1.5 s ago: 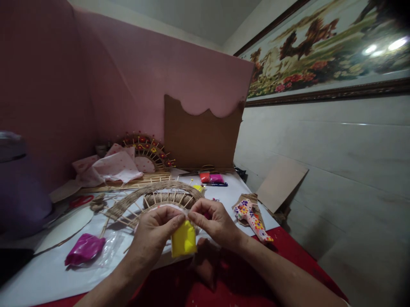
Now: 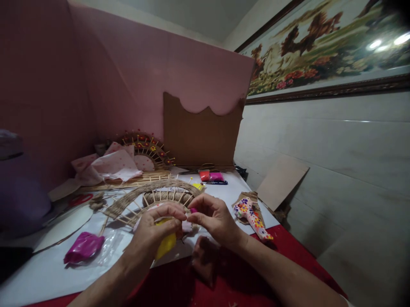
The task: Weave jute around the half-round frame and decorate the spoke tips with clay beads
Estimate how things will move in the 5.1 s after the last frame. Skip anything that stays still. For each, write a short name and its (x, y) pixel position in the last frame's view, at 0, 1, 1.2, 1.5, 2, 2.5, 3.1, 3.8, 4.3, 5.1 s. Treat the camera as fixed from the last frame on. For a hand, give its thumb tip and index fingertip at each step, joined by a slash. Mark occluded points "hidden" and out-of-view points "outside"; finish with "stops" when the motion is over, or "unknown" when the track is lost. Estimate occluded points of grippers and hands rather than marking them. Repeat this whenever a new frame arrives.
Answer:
small magenta clay lump: (193, 210) hidden hidden hidden (186, 214) (185, 215) hidden hidden hidden hidden
magenta clay bead: hidden hidden hidden hidden hidden hidden (197, 204) (199, 203) (200, 200) (201, 195)
left hand: (185, 218)/(183, 219) (191, 214)/(187, 226) (190, 215)/(184, 230) (188, 216)/(183, 230) (185, 210)/(184, 223) (186, 212)/(183, 225) (184, 208)/(185, 211) (187, 215)/(186, 211) stops
right hand: (187, 217)/(191, 210) (188, 219)/(186, 220) (189, 221)/(185, 223) (187, 224)/(186, 225) (189, 214)/(187, 208) (192, 210)/(192, 213) (199, 196)/(198, 199) (202, 196)/(201, 203) (199, 195)/(200, 201) (202, 191)/(198, 196)

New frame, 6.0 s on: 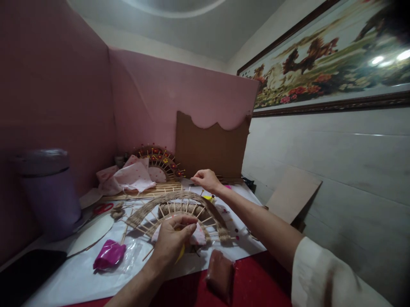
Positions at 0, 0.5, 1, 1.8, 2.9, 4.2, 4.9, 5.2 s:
yellow clay packet: (181, 252) (182, 252) hidden hidden (173, 238) hidden (162, 236) (171, 240)
half-round jute frame with spokes: (179, 211) (179, 211) (179, 211) (179, 211) (179, 211) (191, 215) (197, 217) (198, 212)
magenta clay bead: (192, 179) (190, 184) (190, 185) (189, 186) hidden hidden hidden (195, 187)
left hand: (201, 224)/(199, 223) (200, 225)/(199, 224) (200, 225)/(200, 225) (199, 226)/(199, 224) (184, 206)/(183, 204) (173, 209)/(172, 211) (182, 206)/(179, 207) (188, 207)/(183, 217)

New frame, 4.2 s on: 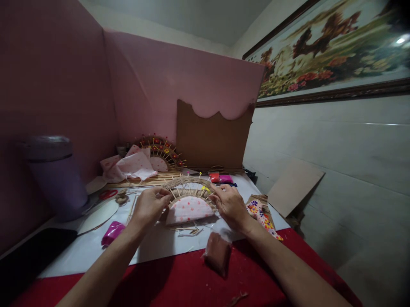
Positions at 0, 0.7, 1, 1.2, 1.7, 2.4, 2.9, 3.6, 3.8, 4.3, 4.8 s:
yellow clay packet: hidden (162, 219) (170, 222) (171, 223) (176, 228) (178, 232) (177, 235) (175, 234) (176, 232) (176, 230) (177, 228)
small magenta clay lump: hidden hidden (184, 198) (186, 198) (186, 204) (196, 211) (195, 213) (198, 206) (201, 205) (197, 206) (196, 207)
left hand: (173, 195)/(171, 197) (181, 191)/(178, 193) (186, 193)/(182, 202) (189, 196)/(185, 197) (195, 203)/(187, 205) (199, 205)/(196, 202) (201, 205)/(198, 216) (196, 201)/(196, 215) (193, 202)/(193, 209) (199, 206)/(196, 212) (200, 207)/(197, 211)
right hand: (210, 195)/(209, 184) (216, 191)/(217, 186) (211, 196)/(208, 198) (205, 194)/(206, 203) (197, 210)/(196, 213) (199, 214)/(195, 212) (201, 213)/(197, 207) (203, 210)/(198, 207) (204, 209)/(199, 205) (202, 209)/(195, 206) (201, 211)/(195, 208)

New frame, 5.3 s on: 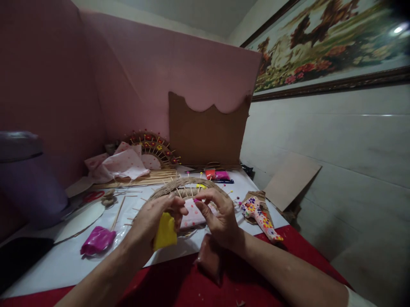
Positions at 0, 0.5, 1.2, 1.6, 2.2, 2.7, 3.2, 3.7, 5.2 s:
yellow clay packet: (165, 232) (169, 237) (167, 250) (172, 246) (165, 250) (165, 252) (167, 246) (161, 240) hidden
brown clay packet: (210, 258) (210, 258) (210, 258) (210, 258) (210, 258) (211, 261) (213, 273) (183, 245) (180, 213)
left hand: (179, 194)/(184, 204) (184, 220)/(187, 200) (198, 226)/(195, 219) (195, 219)/(197, 209) (194, 218)/(195, 214) (198, 219)/(197, 222) (176, 194)/(200, 206) (185, 200)/(192, 204) (182, 217)/(187, 193)
right hand: (199, 203)/(196, 201) (202, 203)/(195, 204) (212, 184)/(204, 185) (196, 208)/(186, 203) (201, 200)/(206, 208) (216, 235)/(215, 238) (214, 244)/(217, 247) (204, 222)/(206, 226) (189, 206)/(191, 222)

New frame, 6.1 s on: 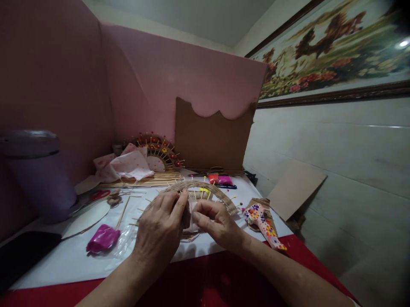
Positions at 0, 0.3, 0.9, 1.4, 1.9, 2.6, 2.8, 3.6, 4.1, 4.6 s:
brown clay packet: (187, 216) (195, 208) (188, 212) (186, 212) (186, 211) (186, 211) (190, 213) (189, 214) (188, 217) (186, 216)
left hand: (182, 210)/(188, 190) (189, 213)/(193, 206) (186, 214)/(183, 227) (186, 214)/(184, 228) (185, 215)/(186, 225) (187, 221)/(185, 230) (189, 215)/(187, 221) (190, 220)/(195, 201) (197, 224)/(202, 225) (190, 220)/(197, 214)
right hand: (194, 216)/(200, 225) (201, 208)/(205, 217) (198, 213)/(197, 219) (193, 218)/(183, 209) (193, 216)/(184, 211) (191, 220)/(185, 217) (192, 215)/(189, 216) (195, 210)/(194, 210) (197, 216)/(191, 211) (193, 215)/(192, 213)

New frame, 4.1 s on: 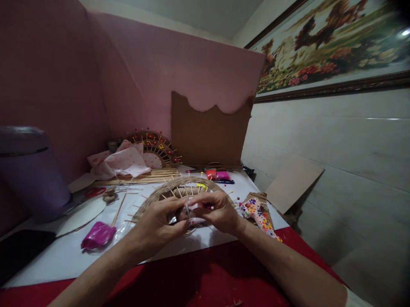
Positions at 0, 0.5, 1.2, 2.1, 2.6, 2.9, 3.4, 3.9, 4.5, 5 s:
brown clay packet: (181, 212) (179, 211) (186, 212) (180, 212) (173, 209) stops
brown clay bead: hidden hidden hidden hidden (193, 192) (195, 193) (197, 187) (200, 184) stops
left hand: (191, 219)/(196, 220) (185, 215)/(193, 209) (185, 214)/(189, 202) (181, 212)/(188, 200) (179, 208)/(186, 195) stops
right hand: (192, 212)/(186, 207) (188, 210)/(187, 208) (186, 210)/(191, 215) (189, 204)/(189, 207) (196, 191)/(194, 195) (198, 190)/(197, 196) (201, 187)/(197, 190) (203, 185)/(200, 185) (203, 186)/(200, 188) (204, 184)/(200, 184)

